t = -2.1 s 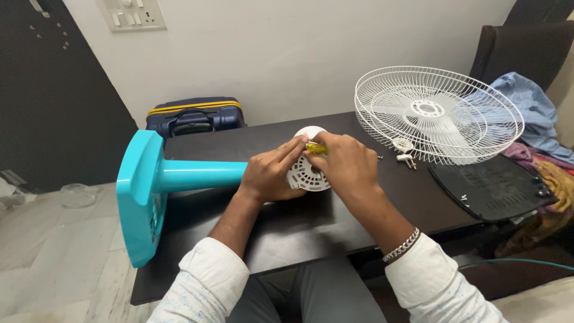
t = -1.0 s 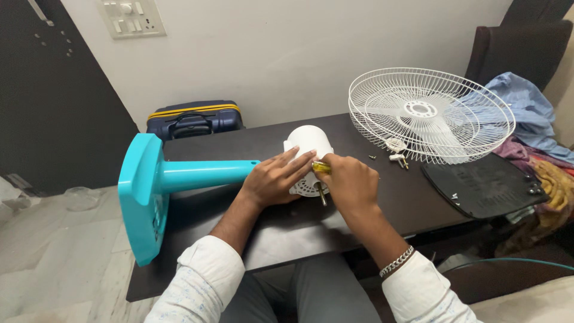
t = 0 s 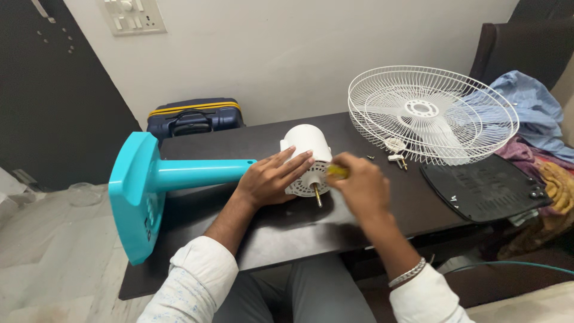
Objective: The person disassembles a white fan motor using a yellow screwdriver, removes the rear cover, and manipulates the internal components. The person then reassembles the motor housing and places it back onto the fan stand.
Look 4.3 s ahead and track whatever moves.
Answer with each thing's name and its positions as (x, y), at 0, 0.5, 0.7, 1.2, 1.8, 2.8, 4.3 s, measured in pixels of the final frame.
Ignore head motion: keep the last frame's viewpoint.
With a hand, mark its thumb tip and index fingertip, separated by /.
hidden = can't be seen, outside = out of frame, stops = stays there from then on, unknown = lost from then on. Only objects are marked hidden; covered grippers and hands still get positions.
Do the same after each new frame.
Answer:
yellow-handled screwdriver: (337, 170) (387, 161) (378, 160) (388, 151) (339, 209) (318, 200) (313, 198)
round white vented motor cover: (310, 179) (312, 179) (314, 178) (313, 178) (310, 165) stops
left hand: (303, 186)/(313, 159) (304, 188)/(312, 160) (304, 189)/(313, 160) (302, 187)/(314, 159) (301, 182)/(300, 139) stops
right hand: (325, 178)/(336, 162) (381, 167)/(388, 159) (375, 163)/(380, 158) (380, 150)/(384, 144) (326, 201)/(337, 197) (308, 196)/(308, 189) (303, 196)/(304, 186)

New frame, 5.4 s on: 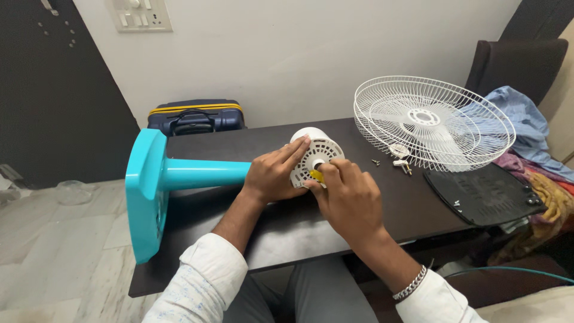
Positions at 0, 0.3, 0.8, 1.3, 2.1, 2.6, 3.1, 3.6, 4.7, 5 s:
yellow-handled screwdriver: (317, 176) (312, 182) (309, 181) (306, 181) hidden hidden (315, 179) stops
right hand: (305, 181)/(321, 167) (303, 189)/(311, 173) (303, 192)/(297, 175) (308, 200)/(302, 190) (311, 196)/(304, 184) (314, 191)/(313, 176) (317, 187)/(310, 181) (298, 205)/(300, 192) (308, 201)/(310, 186) (308, 195)/(305, 185)

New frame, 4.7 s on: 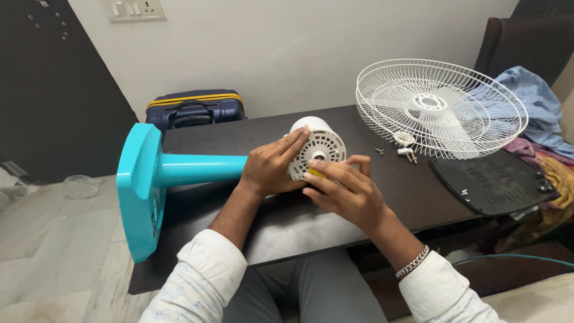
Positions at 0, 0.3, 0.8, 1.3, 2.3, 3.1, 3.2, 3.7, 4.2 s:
right hand: (308, 193)/(310, 177) (309, 186)/(305, 177) (304, 190)/(299, 179) (298, 201)/(295, 188) (311, 187)/(302, 174) (316, 179)/(312, 161) (311, 179)/(314, 162) (308, 183)/(306, 172) (302, 185)/(300, 173)

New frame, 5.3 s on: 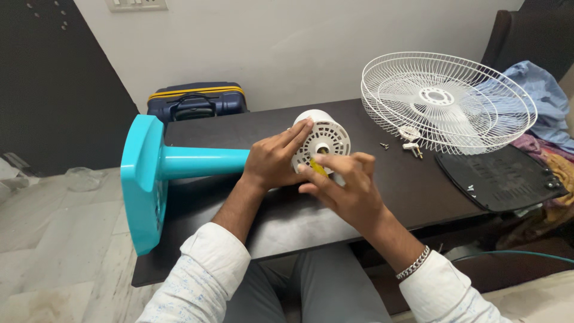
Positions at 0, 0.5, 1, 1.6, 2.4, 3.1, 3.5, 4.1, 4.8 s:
right hand: (302, 187)/(304, 166) (306, 187)/(298, 175) (317, 180)/(305, 171) (308, 180)/(323, 166) (296, 190)/(301, 175) (295, 196)/(292, 182) (319, 180)/(309, 173) (327, 183)/(318, 172) (332, 176)/(315, 165)

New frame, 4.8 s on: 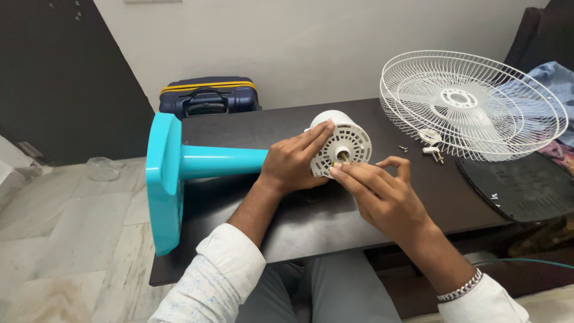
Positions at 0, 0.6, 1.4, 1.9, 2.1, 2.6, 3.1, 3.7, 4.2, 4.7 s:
yellow-handled screwdriver: (336, 166) (338, 174) (336, 169) (334, 166) (336, 169) (341, 178) (358, 180) (355, 169) (363, 178) (375, 166)
left hand: (331, 169)/(332, 124) (330, 169)/(330, 122) (330, 170)/(330, 122) (331, 172)/(329, 123) (332, 171)/(328, 122) (332, 170)/(332, 123) (335, 173)/(335, 125) (334, 172)/(321, 118) (334, 183)/(322, 134) (337, 184)/(319, 120)
right hand: (351, 182)/(334, 170) (348, 186)/(336, 180) (342, 182)/(336, 168) (334, 181)/(336, 159) (335, 183)/(332, 173) (342, 184)/(345, 170) (336, 176)/(344, 156) (357, 165)/(345, 140) (356, 169)/(353, 145) (345, 179)/(361, 133)

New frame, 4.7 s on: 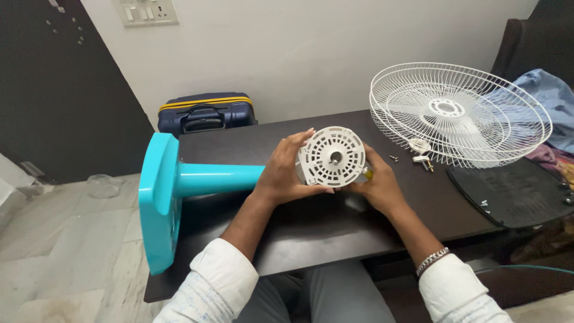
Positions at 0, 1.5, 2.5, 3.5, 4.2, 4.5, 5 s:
yellow-handled screwdriver: (368, 174) (377, 159) (356, 170) (344, 199) (336, 194) (321, 202) (317, 197)
round white vented motor cover: (334, 157) (321, 142) (326, 155) (329, 152) (332, 153) (335, 149) (336, 150)
left hand: (331, 193)/(310, 131) (332, 176)/(294, 117) (334, 188)/(305, 137) (332, 181)/(308, 136) (333, 179)/(311, 141) (319, 167)/(313, 141) (319, 161)/(311, 144)
right hand: (339, 188)/(353, 143) (343, 175)/(361, 128) (333, 182)/(346, 128) (329, 193)/(339, 184) (321, 182)/(330, 182) (308, 185)/(316, 179) (295, 193)/(316, 189)

